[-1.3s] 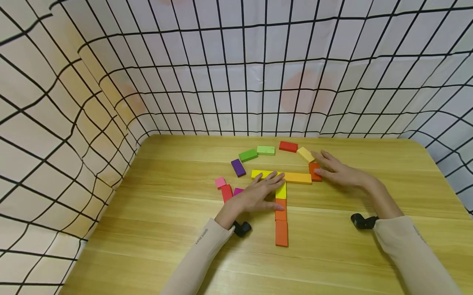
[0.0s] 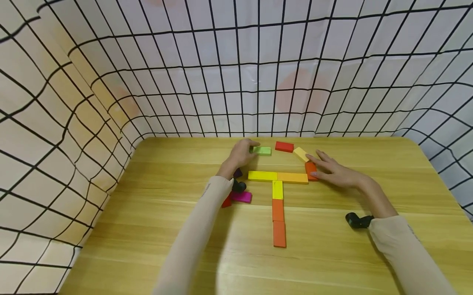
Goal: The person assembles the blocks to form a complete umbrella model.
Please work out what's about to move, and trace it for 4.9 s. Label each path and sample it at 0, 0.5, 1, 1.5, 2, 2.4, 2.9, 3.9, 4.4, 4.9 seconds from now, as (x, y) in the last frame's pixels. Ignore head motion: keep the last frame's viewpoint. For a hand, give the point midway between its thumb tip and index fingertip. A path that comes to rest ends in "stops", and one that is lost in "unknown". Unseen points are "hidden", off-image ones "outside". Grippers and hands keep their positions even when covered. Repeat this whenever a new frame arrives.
left hand: (261, 150) (264, 148) (266, 148) (266, 147) (248, 152) (246, 158) (249, 157) (250, 157) (247, 155) (239, 169)

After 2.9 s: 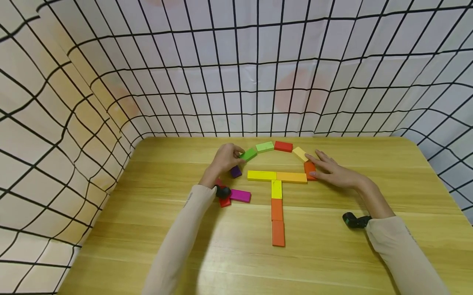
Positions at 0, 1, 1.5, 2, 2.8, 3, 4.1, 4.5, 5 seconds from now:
left hand: (248, 157) (249, 157) (246, 155) (238, 169) (244, 170) (245, 170) (245, 169) (242, 175) (243, 197)

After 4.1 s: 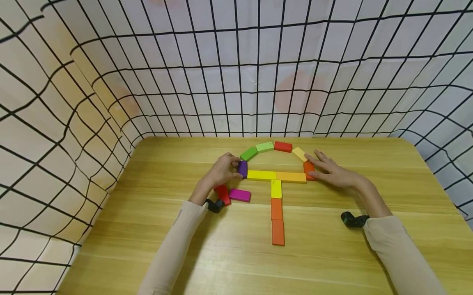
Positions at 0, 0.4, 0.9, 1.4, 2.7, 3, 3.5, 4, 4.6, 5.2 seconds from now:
magenta block: (240, 195) (240, 195) (240, 195) (244, 197) (259, 244) stops
left hand: (245, 169) (242, 174) (243, 196) (245, 198) (260, 244) (263, 247) (263, 245) (263, 243) (263, 243) (253, 216)

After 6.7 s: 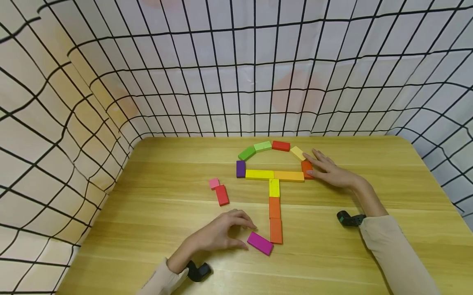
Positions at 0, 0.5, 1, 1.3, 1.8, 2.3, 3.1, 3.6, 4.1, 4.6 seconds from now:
left hand: (256, 239) (256, 240) (254, 251) (255, 255) (255, 256) (257, 255) (256, 252) (228, 200) (224, 195) (226, 199)

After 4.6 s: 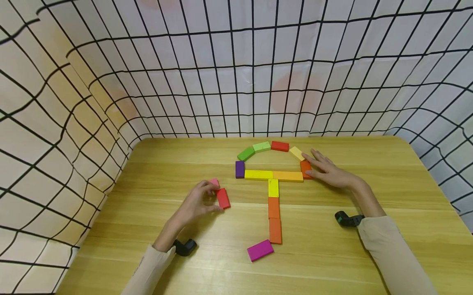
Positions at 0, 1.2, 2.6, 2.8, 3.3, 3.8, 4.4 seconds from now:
coral pink rectangular block: (223, 198) (236, 234) (237, 238) stops
left hand: (225, 200) (238, 234) (240, 239) (242, 240) (241, 239) (216, 188) (217, 184)

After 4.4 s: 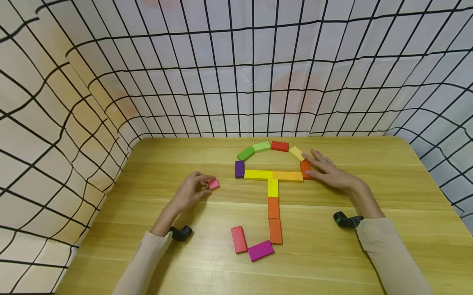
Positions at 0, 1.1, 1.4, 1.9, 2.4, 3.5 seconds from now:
small pink square block: (214, 184) (227, 212) (230, 218) (232, 219) stops
left hand: (216, 184) (230, 210) (234, 218) stops

